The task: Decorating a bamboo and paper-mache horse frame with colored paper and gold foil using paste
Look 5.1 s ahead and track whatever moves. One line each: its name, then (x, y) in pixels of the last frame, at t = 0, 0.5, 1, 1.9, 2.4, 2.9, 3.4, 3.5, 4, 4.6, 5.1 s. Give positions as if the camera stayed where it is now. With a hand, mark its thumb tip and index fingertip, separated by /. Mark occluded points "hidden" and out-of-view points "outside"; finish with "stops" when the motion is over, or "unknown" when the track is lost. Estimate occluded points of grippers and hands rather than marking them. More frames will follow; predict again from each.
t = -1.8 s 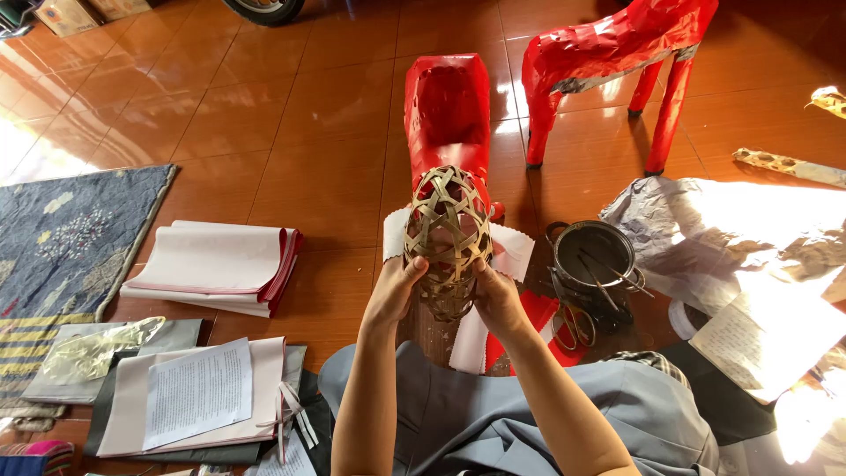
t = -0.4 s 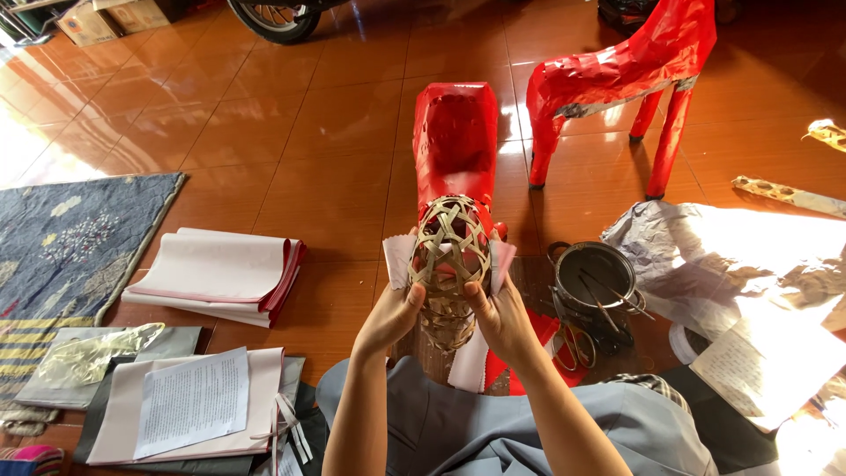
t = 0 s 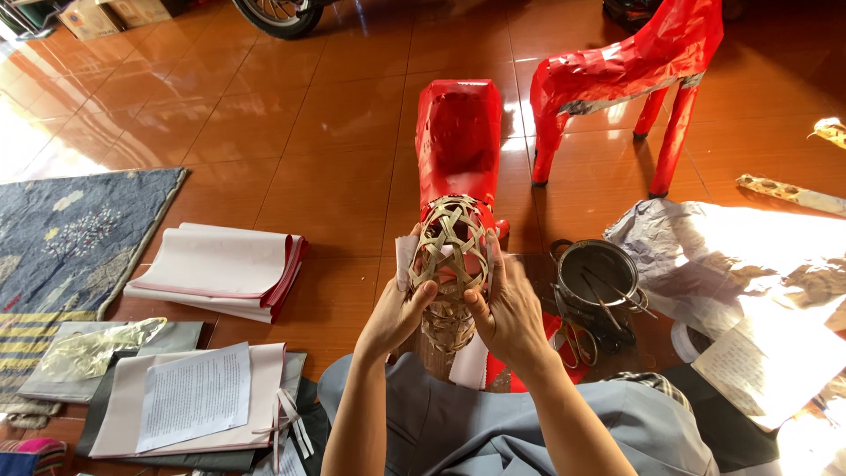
red paper horse with bare woven bamboo head: (456, 201) (451, 205) (444, 207) (456, 210) (465, 210) (452, 154) (448, 165) (450, 169) (464, 174) (459, 180) (456, 198)
left hand: (442, 270)/(441, 234) (438, 278)/(436, 239) (444, 288)/(424, 233) (446, 280)/(410, 221) (457, 274)/(425, 215) (387, 188)/(349, 159) (444, 297)/(415, 266) (442, 299)/(423, 275) (441, 306)/(431, 292) (428, 322)/(405, 310) (455, 361)/(446, 359)
right hand: (462, 288)/(486, 227) (481, 293)/(509, 238) (491, 272)/(496, 248) (514, 259)/(520, 239) (510, 254)/(516, 238) (488, 135)/(490, 150) (470, 42)/(473, 69) (472, 52)/(460, 71) (483, 44)/(494, 72) (539, 192)/(536, 173) (486, 385)/(486, 376)

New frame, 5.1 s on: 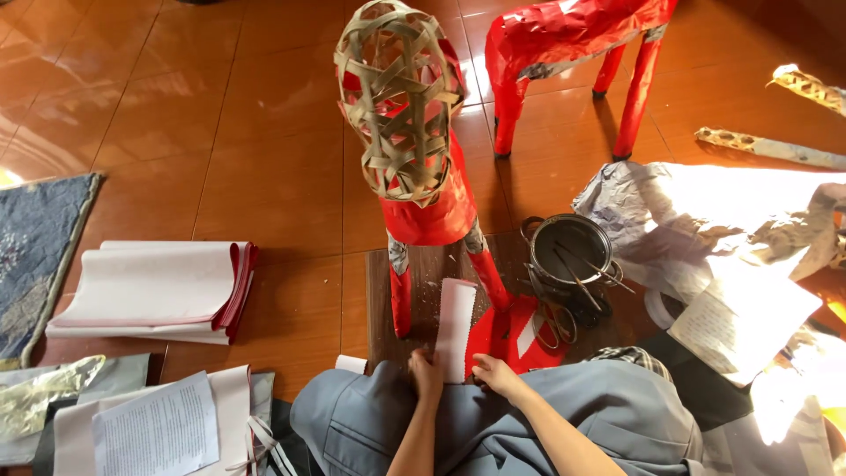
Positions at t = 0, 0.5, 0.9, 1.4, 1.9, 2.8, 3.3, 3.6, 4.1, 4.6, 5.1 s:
thin paste brush: (576, 280) (576, 280) (576, 280) (580, 275) (577, 269) (553, 297) (443, 314) (461, 355) (473, 397) (442, 309) (480, 331)
left hand: (437, 347)/(427, 346) (445, 355)/(442, 353) (440, 357)/(439, 355) (452, 362)/(447, 366) (446, 358)/(442, 355) (454, 359)/(450, 353) (457, 363)/(455, 360) (452, 361)/(453, 359) (450, 358)/(445, 361) (445, 360)/(449, 363) (444, 362)/(441, 361)
right hand: (471, 367)/(470, 357) (476, 359)/(475, 349) (556, 322)/(555, 319) (591, 295)/(585, 283) (591, 307)/(586, 288) (581, 334)/(571, 330) (473, 334)/(461, 327) (489, 378)/(479, 367) (507, 427)/(503, 417) (462, 336)/(453, 325) (492, 353)/(487, 334)

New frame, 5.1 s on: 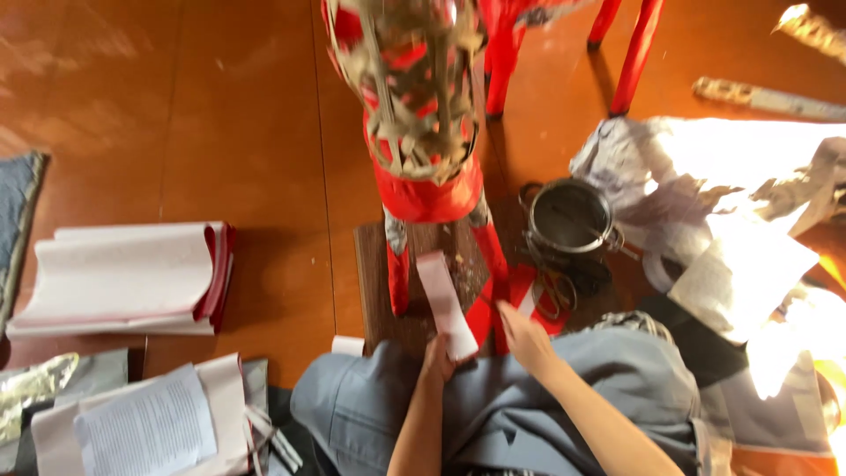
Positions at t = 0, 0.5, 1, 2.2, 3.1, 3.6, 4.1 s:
thin paste brush: (489, 297) (570, 244) (565, 249) stops
left hand: (451, 330)/(447, 329) (456, 349)/(451, 339) (461, 325)/(452, 337) outside outside outside outside
right hand: (504, 319)/(498, 301) (590, 263)/(591, 243) (625, 283)/(621, 274) (591, 299)/(583, 294) unknown

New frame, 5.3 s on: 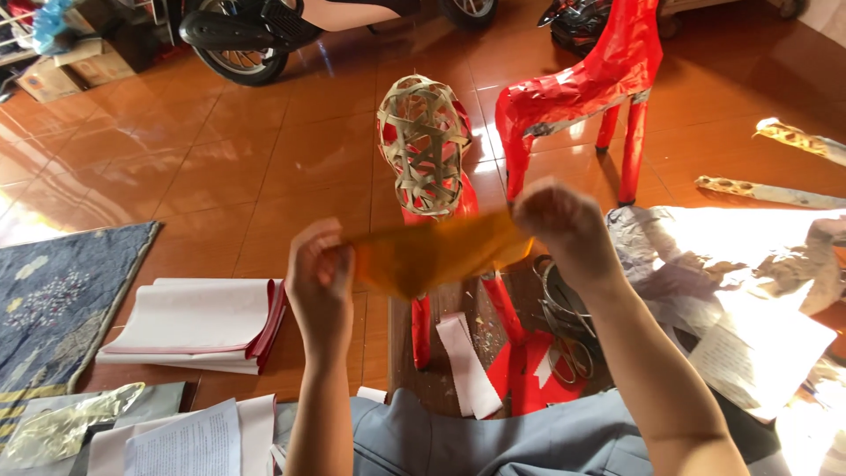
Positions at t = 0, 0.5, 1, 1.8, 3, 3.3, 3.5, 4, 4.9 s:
red paper horse with bare woven bamboo head: (434, 198) (434, 198) (434, 198) (439, 215) (431, 210) (380, 194) (381, 208) (364, 239) (376, 264)
gold foil piece: (436, 254) (438, 204) (435, 200) (428, 200) (420, 193) (347, 180) (343, 205) (370, 291) (397, 319)
left hand: (343, 245)/(332, 227) (368, 186)/(353, 165) (417, 196)/(414, 179) (395, 189)/(371, 169) (400, 137)/(428, 148) (301, 140)/(345, 138) (270, 184)/(315, 166) (305, 304)/(341, 263) (342, 332)/(353, 298)
right hand: (507, 216)/(511, 208) (491, 161)/(499, 138) (455, 172)/(461, 148) (465, 167)/(470, 146) (459, 172)/(462, 146) (436, 243)/(425, 211) (388, 273)/(388, 240) (422, 327)/(454, 266) (421, 330)/(421, 325)

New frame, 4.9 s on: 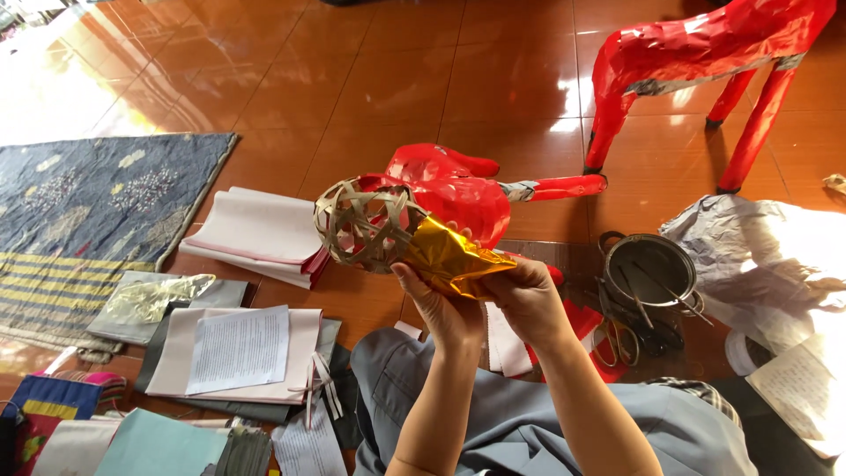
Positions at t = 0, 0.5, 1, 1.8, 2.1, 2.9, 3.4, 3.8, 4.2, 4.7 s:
red paper horse with bare woven bamboo head: (436, 205) (443, 202) (443, 201) (443, 199) (441, 194) (434, 186) (432, 188) (436, 185) (440, 180) (427, 187)
gold foil piece: (456, 258) (461, 252) (465, 245) (466, 251) (462, 244) (455, 236) (438, 240) (442, 233) (446, 227) (450, 235)
left hand: (400, 259)/(414, 230) (412, 256)/(426, 223) (409, 248)/(432, 219) (415, 254)/(452, 235) (401, 249)/(428, 227) (396, 246)/(422, 212) (395, 248)/(424, 218) (400, 238)/(425, 210) (417, 232)/(442, 210) (408, 238)/(436, 213)
right hand: (477, 274)/(478, 269) (482, 267)/(482, 264) (495, 285)/(499, 276) (522, 287)/(505, 289) (514, 305)/(498, 310) (454, 246)/(485, 197) (463, 252)/(468, 230) (473, 244)/(481, 241) (481, 261)/(468, 245) (471, 216)/(443, 174)

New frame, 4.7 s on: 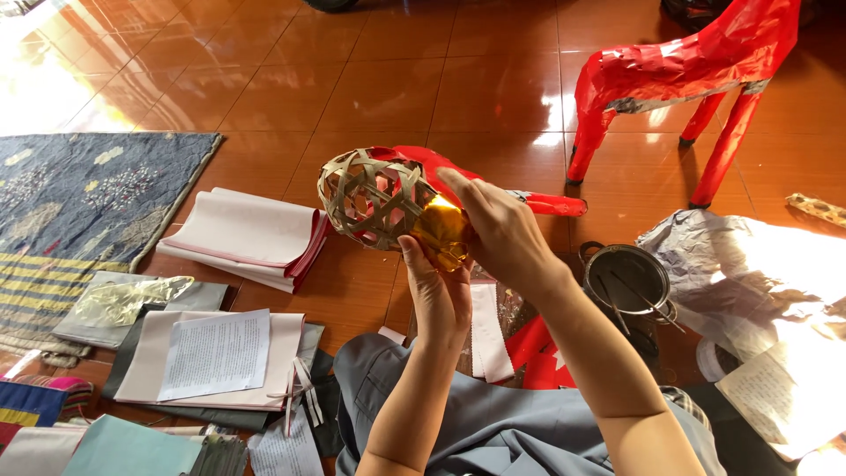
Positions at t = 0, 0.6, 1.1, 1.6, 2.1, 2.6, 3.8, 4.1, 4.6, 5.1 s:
red paper horse with bare woven bamboo head: (420, 185) (434, 175) (483, 177) (495, 179) (512, 154) (513, 157) (512, 164) (512, 183) (508, 209) (508, 209)
gold foil piece: (443, 231) (416, 185) (467, 155) (495, 162) (524, 161) (529, 160) (526, 160) (524, 159) (514, 170) (514, 170)
left hand: (403, 233)/(429, 210) (376, 180)/(377, 159) (447, 131)/(467, 134) (480, 130)/(496, 140) (520, 112)/(531, 129) (503, 116)/(518, 128) (498, 121)/(498, 120) (497, 124)/(498, 114) (436, 277)/(438, 281) (481, 359)/(472, 366)
right hand: (463, 214)/(438, 171) (457, 194)/(456, 150) (458, 182)/(467, 205) (487, 192)/(494, 217) (494, 203)/(500, 203) (500, 200)/(502, 195) (644, 148)/(661, 91) (547, 15)/(492, 42) (601, 238)/(594, 232) (511, 379)/(511, 370)

